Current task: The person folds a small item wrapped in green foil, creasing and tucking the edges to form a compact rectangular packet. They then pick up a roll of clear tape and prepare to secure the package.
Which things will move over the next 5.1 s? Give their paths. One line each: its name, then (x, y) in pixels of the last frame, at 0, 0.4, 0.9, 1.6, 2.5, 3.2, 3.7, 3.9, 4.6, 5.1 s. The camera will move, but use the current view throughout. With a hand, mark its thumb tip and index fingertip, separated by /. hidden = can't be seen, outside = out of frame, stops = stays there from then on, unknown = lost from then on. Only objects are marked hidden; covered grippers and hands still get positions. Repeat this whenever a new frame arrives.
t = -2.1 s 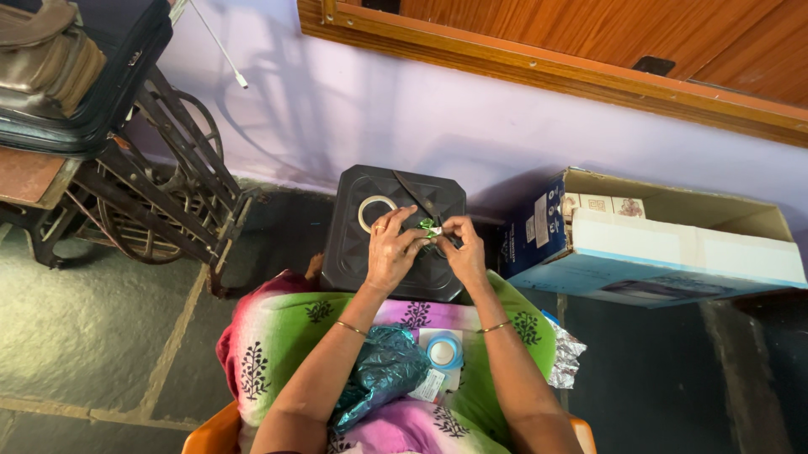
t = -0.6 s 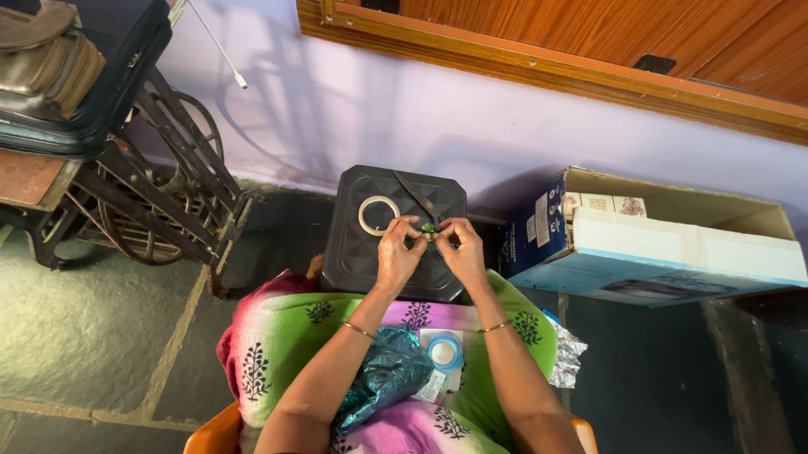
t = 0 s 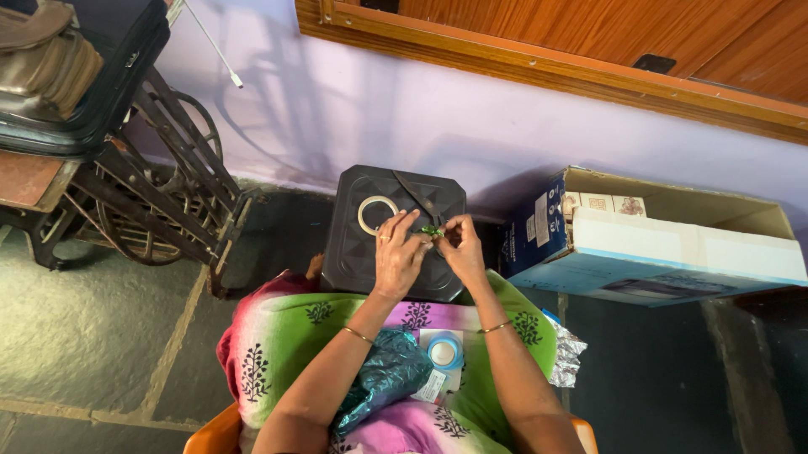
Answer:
left hand: (428, 244)/(426, 238) (421, 246)/(422, 236) (423, 239)/(421, 233) (423, 239)/(421, 235) (426, 240)/(421, 232) (430, 242)/(424, 208) (427, 245)/(426, 241) (429, 244)/(432, 237) (426, 242)/(414, 231) (425, 242)/(422, 232)
right hand: (435, 237)/(448, 227) (437, 235)/(450, 225) (436, 237)/(436, 223) (430, 241)/(433, 225) (436, 230)/(437, 226) (433, 235)/(434, 217) (436, 231)/(433, 225) stops

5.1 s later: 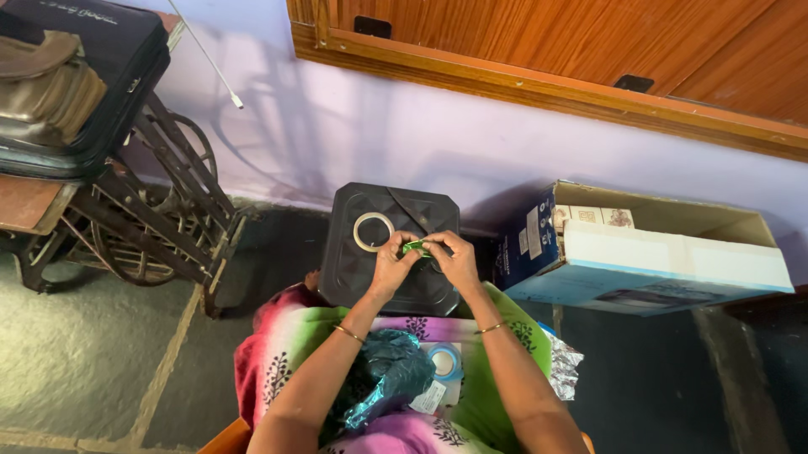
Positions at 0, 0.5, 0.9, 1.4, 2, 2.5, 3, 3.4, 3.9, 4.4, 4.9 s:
right hand: (427, 245)/(427, 240) (427, 243)/(426, 238) (433, 238)/(431, 231) (429, 253)/(434, 249) (426, 252)/(432, 239) (425, 252)/(425, 241) (426, 244)/(426, 241) (425, 244)/(426, 240) (429, 243)/(436, 228) (443, 233)/(433, 227) (432, 241)/(432, 236)

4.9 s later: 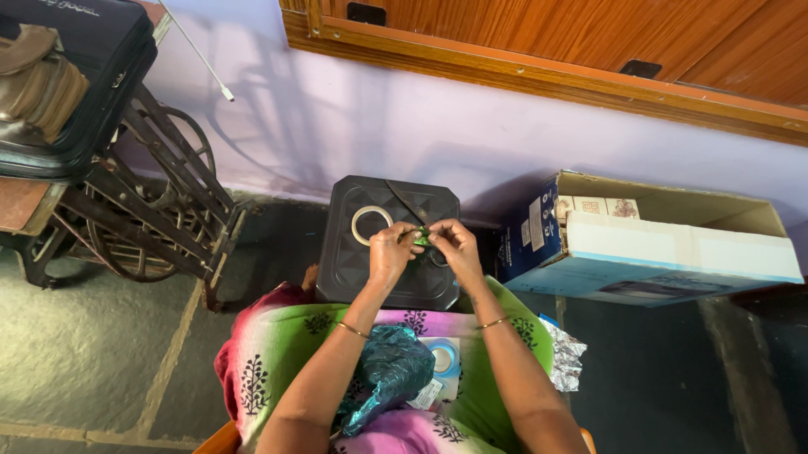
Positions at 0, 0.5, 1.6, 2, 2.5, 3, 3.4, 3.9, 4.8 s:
left hand: (417, 232)/(418, 230) (418, 233)/(420, 231) (412, 234)/(414, 223) (419, 236)/(419, 226) (416, 233)/(419, 232) (418, 235)/(421, 232) (415, 237)/(415, 231) (400, 230)/(411, 228) (414, 238)/(418, 233)

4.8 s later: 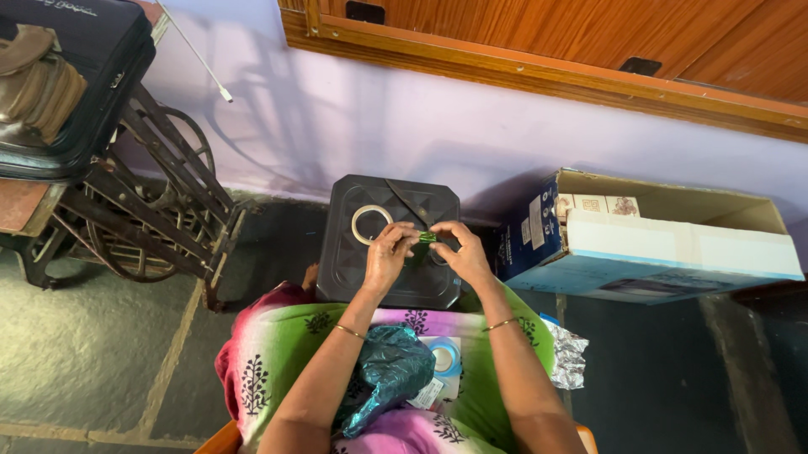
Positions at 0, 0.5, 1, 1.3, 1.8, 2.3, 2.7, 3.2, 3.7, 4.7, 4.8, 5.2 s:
small green foil packet: (425, 237) (428, 236) (428, 241) (429, 243) (416, 244) (416, 243) (414, 246) (413, 244) (418, 250) (419, 255) stops
left hand: (414, 238)/(417, 234) (414, 241)/(415, 236) (422, 256)/(426, 246) (422, 255)/(422, 247) (417, 257)/(396, 237) (412, 257)/(411, 246) (416, 255)/(412, 245) (413, 258)/(397, 248) (412, 263)/(417, 250) (412, 264)/(416, 261) stops
right hand: (432, 247)/(434, 229) (432, 245)/(444, 233) (436, 244)/(440, 228) (435, 245)/(437, 228) (429, 254)/(434, 235) (430, 258)/(431, 248) (429, 254)/(430, 247) (428, 255)/(433, 245) (430, 257)/(436, 244) (429, 259)/(434, 246) stops

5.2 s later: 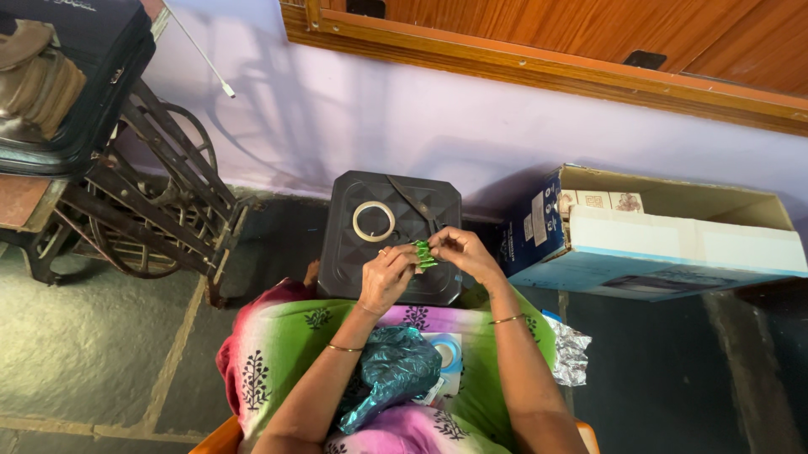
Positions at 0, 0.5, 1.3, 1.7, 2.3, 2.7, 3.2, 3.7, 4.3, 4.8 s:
small green foil packet: (424, 255) (425, 255) (422, 242) (419, 238) (417, 239) (419, 239) (418, 240) (421, 245) stops
left hand: (414, 263)/(415, 260) (414, 264)/(416, 262) (413, 251)/(408, 242) (429, 266)/(414, 239) (413, 255)/(404, 235) (416, 258)/(415, 237) (417, 258)/(411, 250) (417, 262)/(410, 253) (416, 263)/(410, 254) (404, 245)/(405, 236)
right hand: (434, 252)/(432, 246) (429, 253)/(435, 243) (427, 253)/(423, 234) (433, 254)/(426, 224) (434, 248)/(441, 237) (432, 249)/(432, 240) (435, 250)/(434, 241) (438, 246)/(431, 239) (431, 248)/(435, 248) (428, 251)/(433, 248)

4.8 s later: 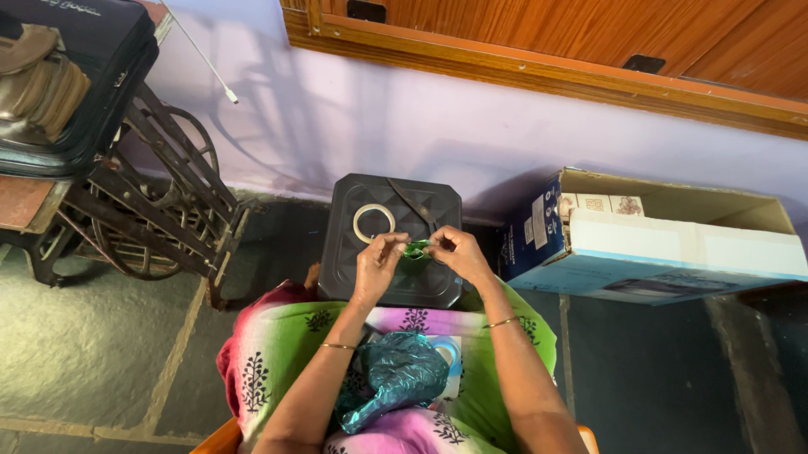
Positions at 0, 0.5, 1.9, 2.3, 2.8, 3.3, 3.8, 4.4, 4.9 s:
left hand: (403, 245)/(404, 236) (404, 249)/(400, 243) (411, 254)/(411, 253) (400, 249)/(408, 250) (410, 246)/(408, 234) (409, 241)/(414, 238) stops
right hand: (428, 251)/(433, 248) (428, 252)/(432, 246) (423, 247)/(418, 243) (424, 244)/(420, 242) (424, 243)/(421, 240) (429, 244)/(422, 241) (429, 243)/(423, 239) (426, 245)/(423, 234) (429, 248)/(423, 241)

